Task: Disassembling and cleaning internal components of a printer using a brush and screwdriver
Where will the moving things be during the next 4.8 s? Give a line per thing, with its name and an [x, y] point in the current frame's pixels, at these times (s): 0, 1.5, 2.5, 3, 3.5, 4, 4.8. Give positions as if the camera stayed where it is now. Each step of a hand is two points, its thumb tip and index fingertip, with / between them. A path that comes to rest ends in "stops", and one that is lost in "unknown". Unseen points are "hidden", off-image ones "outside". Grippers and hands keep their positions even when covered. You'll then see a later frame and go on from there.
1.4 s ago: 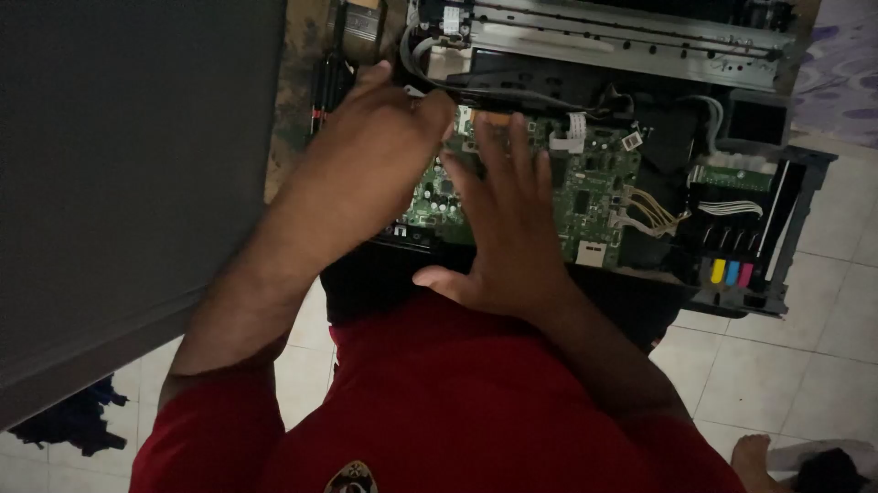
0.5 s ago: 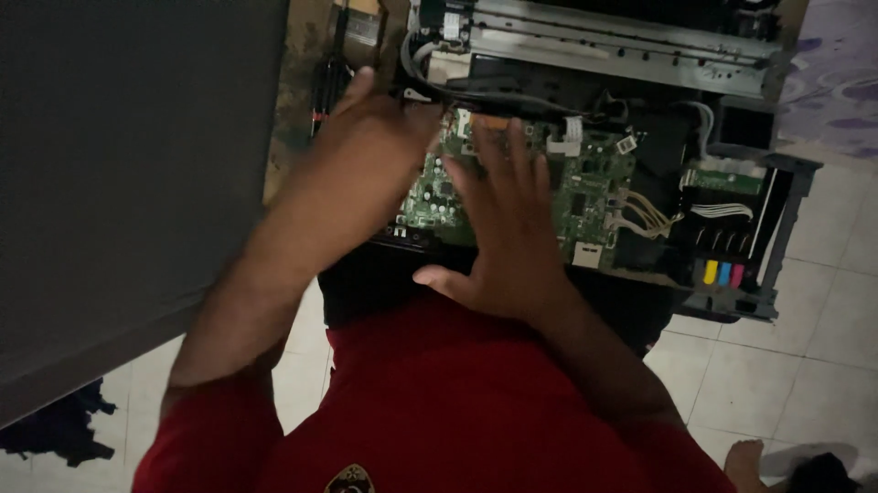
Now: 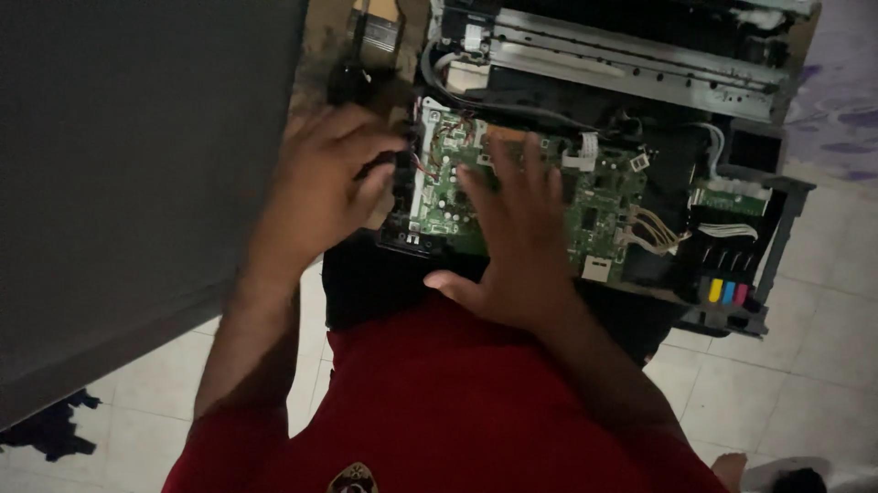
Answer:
wooden paintbrush with red handle tip: [381, 19] [381, 19] outside outside [530, 237] [496, 157] [528, 268]
left hand: [386, 171]/[405, 145] [353, 134]/[363, 83] [402, 76]/[377, 1] [373, 26]/[354, 16] [470, 226]/[490, 220] [345, 172]/[341, 108] [359, 167]/[362, 112]
right hand: [423, 281]/[459, 168] [437, 288]/[475, 191] [586, 285]/[679, 279] [591, 317]/[677, 287] [551, 300]/[673, 201] [488, 166]/[482, 143] [524, 280]/[505, 255]

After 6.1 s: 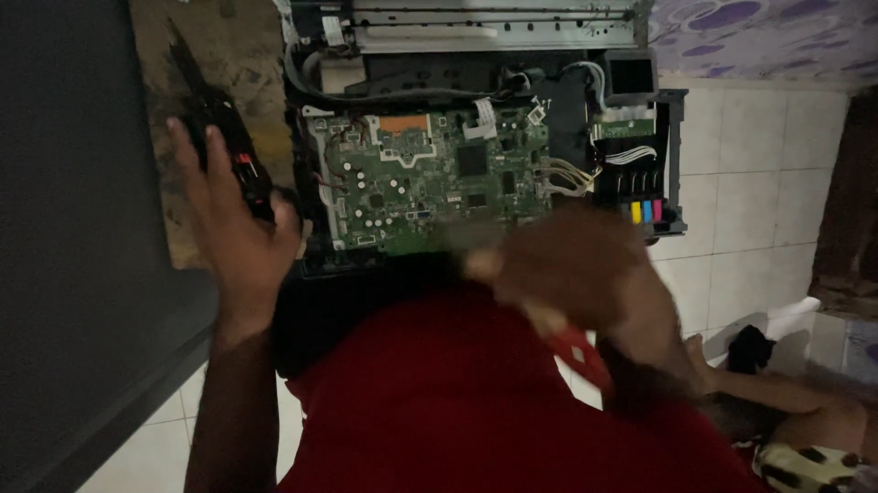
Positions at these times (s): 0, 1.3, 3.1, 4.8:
wooden paintbrush with red handle tip: [514, 288] [562, 205] [494, 239] [560, 244]
right hand: [473, 245]/[529, 306] [558, 214]/[544, 191] [514, 250]/[474, 223] [539, 248]/[539, 227]

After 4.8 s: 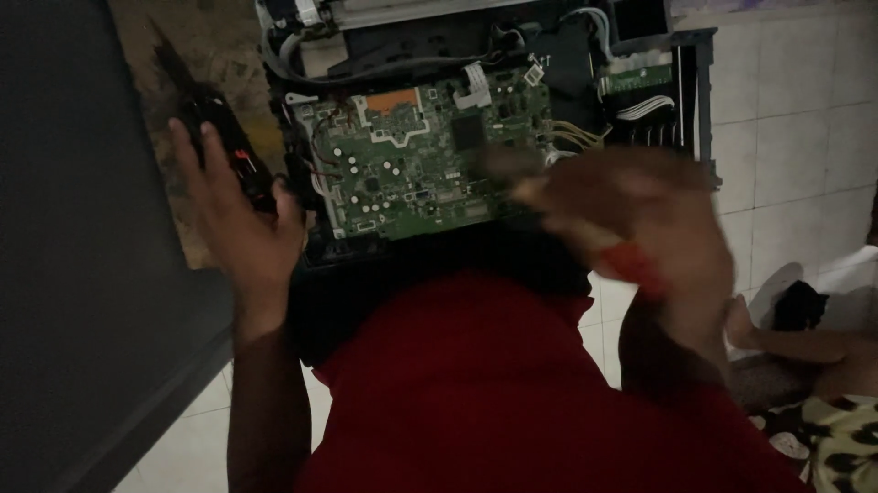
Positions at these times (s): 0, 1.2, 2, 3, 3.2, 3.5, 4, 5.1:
wooden paintbrush with red handle tip: [562, 212] [454, 150] [541, 253] [530, 243] [575, 215] [497, 102] [530, 122] [466, 169]
left hand: [271, 175]/[203, 128] [272, 179]/[201, 128] [275, 179]/[203, 131] [231, 271]/[206, 229] [169, 281]/[217, 236] [136, 263]/[188, 262] [174, 275]/[212, 277] [284, 170]/[178, 121]
right hand: [541, 219]/[538, 197] [436, 166]/[429, 146] [550, 233]/[521, 221] [536, 226]/[505, 227] [550, 212]/[532, 209] [455, 114]/[468, 94] [481, 143]/[479, 143] [436, 194]/[411, 172]

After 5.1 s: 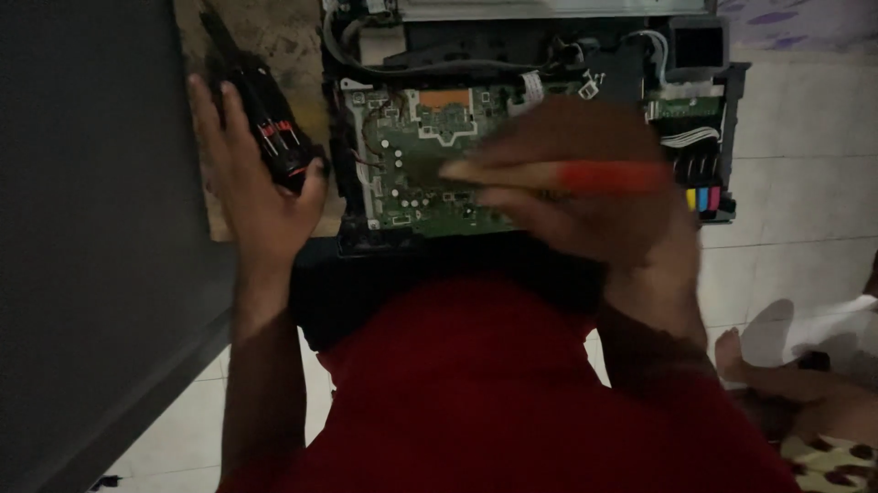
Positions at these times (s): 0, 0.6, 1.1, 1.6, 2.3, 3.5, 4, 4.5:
wooden paintbrush with red handle tip: [521, 175] [498, 190] [501, 276] [588, 238] [686, 233] [486, 173] [484, 168] [474, 139]
right hand: [486, 196]/[465, 171] [522, 215]/[480, 165] [514, 272]/[489, 252] [573, 254]/[547, 235] [651, 236]/[652, 220] [476, 157]/[463, 154] [486, 162]/[465, 150] [474, 152]/[446, 130]

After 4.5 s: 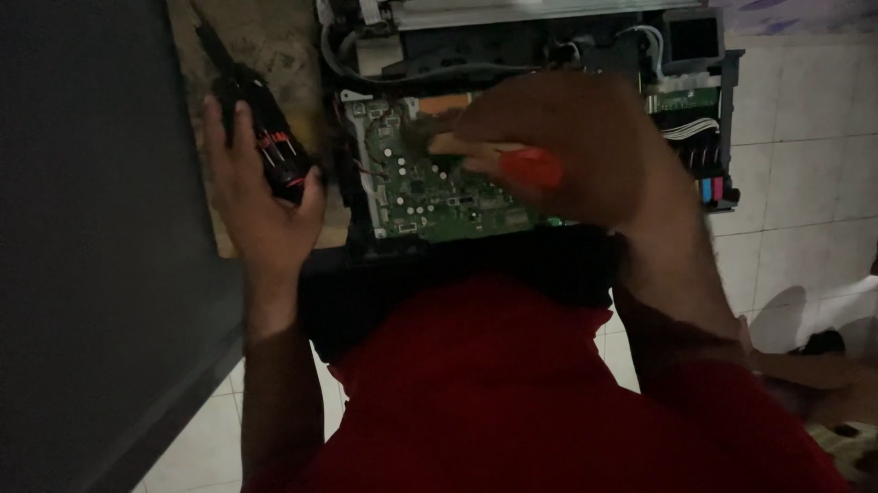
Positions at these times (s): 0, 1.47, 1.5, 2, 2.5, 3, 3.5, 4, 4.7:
wooden paintbrush with red handle tip: [473, 149] [627, 174] [618, 178] [488, 191] [432, 261] [447, 255] [471, 136] [470, 158] [535, 261]
right hand: [474, 162]/[445, 142] [600, 176]/[617, 161] [588, 183]/[598, 170] [477, 183]/[472, 177] [428, 271]/[407, 254] [449, 267]/[416, 246] [536, 147]/[478, 116] [475, 176]/[454, 153] [560, 244]/[524, 233]

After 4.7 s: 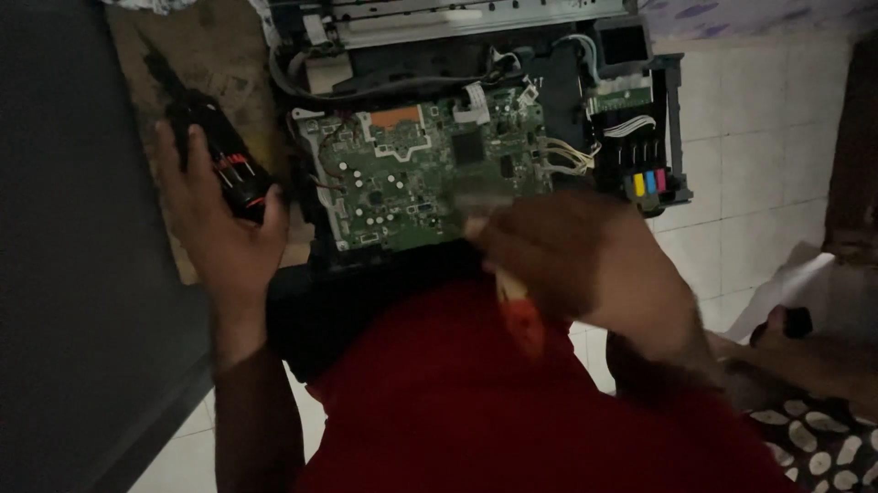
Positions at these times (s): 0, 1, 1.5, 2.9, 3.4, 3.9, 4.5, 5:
wooden paintbrush with red handle tip: [494, 257] [409, 268] [413, 251] [158, 0] [166, 8] stops
bunch of black and red screwdrivers: [222, 145] [222, 145] [222, 145] [222, 145] [222, 145] [199, 155] [207, 195] [207, 195]
left hand: [274, 175]/[191, 129] [272, 175]/[173, 132] [271, 177]/[175, 132] [147, 59]/[151, 55] [223, 89]/[115, 25] [219, 194]/[158, 129] [280, 192]/[262, 122] [289, 195]/[272, 114]
right hand: [516, 238]/[478, 229] [428, 272]/[402, 266] [411, 269]/[383, 248] [737, 170]/[768, 112] [769, 143]/[795, 106] [782, 131]/[816, 102] [742, 127]/[678, 62] [743, 132]/[673, 63]

